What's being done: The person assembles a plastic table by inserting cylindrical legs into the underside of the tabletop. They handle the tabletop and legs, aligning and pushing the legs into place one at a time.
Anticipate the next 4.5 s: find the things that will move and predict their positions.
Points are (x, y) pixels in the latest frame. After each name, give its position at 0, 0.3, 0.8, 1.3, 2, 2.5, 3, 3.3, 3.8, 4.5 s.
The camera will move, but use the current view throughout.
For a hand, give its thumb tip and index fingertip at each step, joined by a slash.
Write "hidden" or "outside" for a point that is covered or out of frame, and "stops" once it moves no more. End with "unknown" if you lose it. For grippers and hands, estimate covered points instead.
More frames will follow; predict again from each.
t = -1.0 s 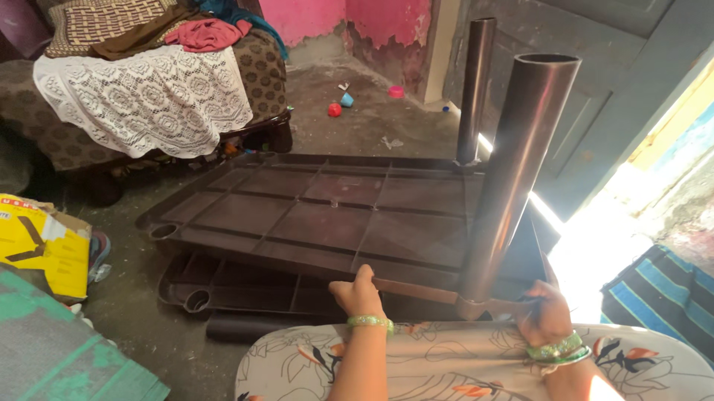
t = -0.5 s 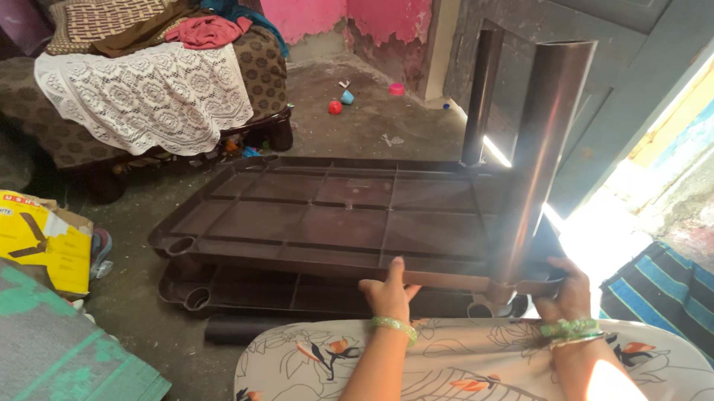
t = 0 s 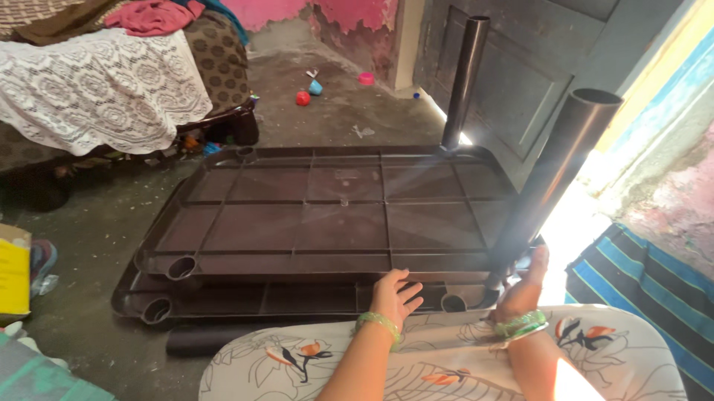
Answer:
brown plastic tabletop with two legs attached: (344, 204) (348, 197) (350, 205) (347, 203) (357, 210) (358, 213) (360, 212) (361, 209) (366, 199) (366, 199)
dark brown cylindrical table leg: (223, 338) (223, 338) (223, 338) (223, 338) (223, 338) (195, 362) (172, 382) outside hidden hidden
left hand: (405, 271)/(402, 272) (393, 264)/(386, 270) (232, 268)/(213, 289) (231, 268)/(198, 293) (215, 287)/(195, 303) (173, 343)/(159, 343) (157, 354)/(133, 390) (135, 339)/(116, 359) outside (323, 234)/(263, 201)
right hand: (539, 251)/(541, 244) (496, 241)/(528, 237) (510, 233)/(532, 234) (505, 241)/(550, 242) (418, 287)/(423, 278) (415, 293)/(417, 280) (410, 301)/(412, 282) (414, 313)/(411, 281) (419, 282)/(424, 260) (331, 345)/(347, 294)

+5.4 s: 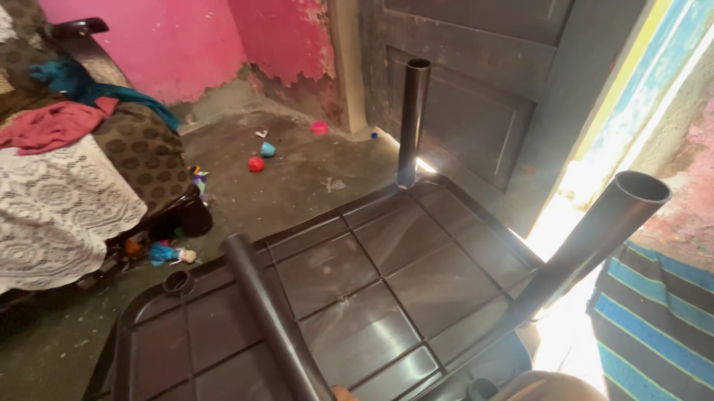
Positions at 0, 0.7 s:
dark brown cylindrical table leg: (277, 317) (335, 259)
left hand: (270, 369)/(251, 364) (261, 357)/(255, 346)
right hand: (331, 395)/(342, 378) (366, 314)/(385, 286)

